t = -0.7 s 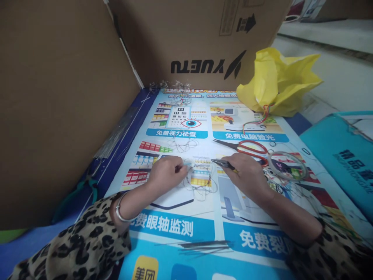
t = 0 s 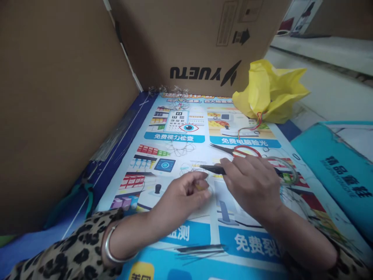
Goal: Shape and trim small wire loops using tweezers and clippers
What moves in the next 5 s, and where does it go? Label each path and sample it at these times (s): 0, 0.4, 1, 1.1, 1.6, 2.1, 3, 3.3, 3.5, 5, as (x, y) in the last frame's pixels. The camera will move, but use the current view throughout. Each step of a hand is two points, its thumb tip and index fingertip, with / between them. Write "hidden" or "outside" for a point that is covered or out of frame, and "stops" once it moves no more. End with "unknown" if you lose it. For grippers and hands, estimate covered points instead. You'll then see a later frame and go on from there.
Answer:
black needle-nose pliers: (216, 169) (209, 174) (226, 169) (225, 173) (214, 181) (213, 184) (232, 178) (229, 179) stops
wire ring with petal loops: (197, 177) (199, 185) (199, 184) (198, 182) (200, 184) (200, 183) (196, 183) stops
left hand: (212, 191)/(210, 181) (212, 183)/(210, 191) (191, 179)/(190, 186) (190, 181)/(189, 185) (195, 184)/(191, 188) (194, 184)/(191, 186) (191, 216)/(203, 203) (184, 196)/(191, 190) (178, 178)/(181, 174) (196, 248)/(202, 246)
right hand: (226, 168)/(223, 163) (223, 172)/(219, 166) (234, 169)/(231, 167) (232, 172)/(231, 172) (225, 177)/(226, 182) (215, 185)/(209, 180) (221, 177)/(226, 186) (220, 180)/(224, 187) stops

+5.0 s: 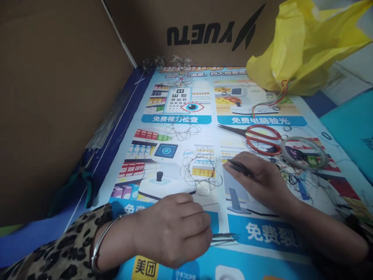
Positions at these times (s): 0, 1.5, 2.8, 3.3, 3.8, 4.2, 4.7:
black needle-nose pliers: (240, 168) (241, 168) (240, 168) (239, 168) (239, 168) (239, 169) (242, 229)
left hand: (203, 241)/(209, 238) (206, 233)/(218, 216) (205, 232)/(218, 215) (207, 223)/(216, 200) (203, 227)/(215, 205) (202, 229)/(214, 207) (200, 235)/(209, 215)
right hand: (229, 168)/(232, 173) (228, 169)/(230, 172) (228, 169)/(230, 172) (229, 168)/(231, 172) (229, 168)/(230, 172) (228, 168)/(230, 172) (231, 213)/(221, 210)

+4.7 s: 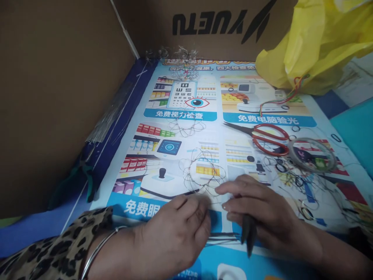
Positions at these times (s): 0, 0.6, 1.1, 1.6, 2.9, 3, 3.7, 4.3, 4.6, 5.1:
black needle-nose pliers: (248, 231) (231, 226) (229, 225) (226, 226) (227, 230) (229, 232) (263, 176) (240, 154) (244, 165) (247, 164)
wire ring with petal loops: (203, 173) (203, 173) (206, 175) (208, 177) (208, 182) (207, 183) (208, 182) (204, 180) stops
left hand: (203, 234)/(212, 214) (190, 219)/(194, 214) (197, 216)/(200, 203) (199, 211)/(203, 193) (202, 171)/(207, 161) (202, 171)/(206, 161) (203, 170)/(205, 166) (193, 158)/(197, 151) (191, 157)/(193, 153) (188, 158)/(184, 162)
right hand: (237, 214)/(227, 210) (238, 215)/(220, 214) (233, 213)/(220, 215) (230, 214)/(221, 216) (226, 215)/(223, 216) (226, 215)/(223, 215) (243, 177)/(241, 176) (228, 157)/(222, 157) (229, 164)/(221, 162) (230, 162)/(225, 163)

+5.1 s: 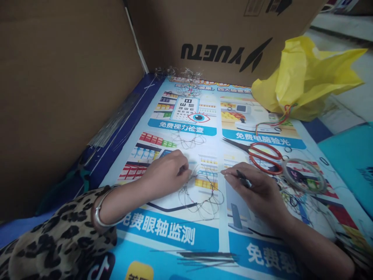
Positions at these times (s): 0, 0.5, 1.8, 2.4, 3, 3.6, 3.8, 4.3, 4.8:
black needle-nose pliers: (244, 180) (245, 178) (242, 185) (240, 186) (237, 190) (239, 189) (239, 189) (239, 188) (264, 163)
wire ring with petal loops: (202, 194) (202, 195) (207, 199) (210, 201) (210, 204) (211, 205) (211, 203) (210, 203) (205, 198)
left hand: (189, 170)/(184, 173) (188, 170)/(181, 175) (200, 178)/(197, 174) (204, 175)/(201, 180) (209, 179)/(206, 179) (209, 184)/(210, 185) (209, 184)/(208, 191) (209, 180)/(207, 189) (207, 179)/(204, 184)
right hand: (228, 177)/(224, 177) (229, 176)/(226, 178) (227, 182)/(220, 181) (229, 185)/(221, 180) (231, 187)/(221, 181) (228, 186)/(220, 183) (228, 186)/(219, 183) (227, 187)/(218, 183) (243, 165)/(234, 164)

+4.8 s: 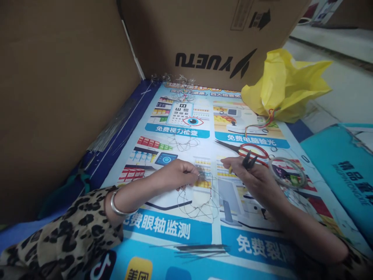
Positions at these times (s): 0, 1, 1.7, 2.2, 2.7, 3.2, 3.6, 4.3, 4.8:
black needle-nose pliers: (249, 162) (230, 186) (227, 187) (233, 189) (239, 185) (232, 177) (234, 173) stops
right hand: (232, 165)/(224, 164) (220, 183)/(218, 186) (214, 183)/(212, 185) (220, 182)/(213, 179) (223, 180)/(218, 179) (216, 181)/(214, 183) stops

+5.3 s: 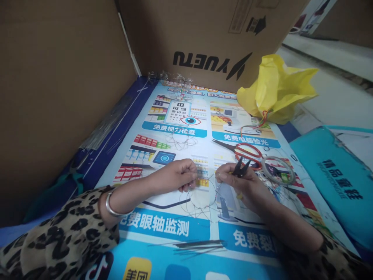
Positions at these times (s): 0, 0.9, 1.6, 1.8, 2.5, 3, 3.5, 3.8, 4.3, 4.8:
black needle-nose pliers: (240, 169) (240, 171) (241, 170) (242, 169) (243, 169) (244, 166) (245, 164) (246, 164) (239, 172) (221, 186)
wire ring with petal loops: (201, 194) (203, 191) (200, 186) (201, 186) (202, 184) (202, 182) (198, 184) (198, 186) (196, 189) (192, 193)
left hand: (199, 175)/(194, 178) (200, 184)/(200, 176) (194, 166)/(202, 167) (198, 175)/(203, 164) (199, 168)/(202, 167) (197, 169)/(199, 165) (198, 170)/(201, 169) (195, 170)/(200, 167) (194, 175)/(199, 171) (194, 176)/(199, 171)
right hand: (220, 175)/(220, 179) (219, 176)/(219, 179) (220, 174)/(221, 178) (221, 174)/(221, 179) (222, 173)/(222, 178) (223, 171)/(221, 175) (223, 169)/(221, 174) (225, 168)/(223, 174) (221, 171)/(217, 170) (212, 173)/(204, 174)

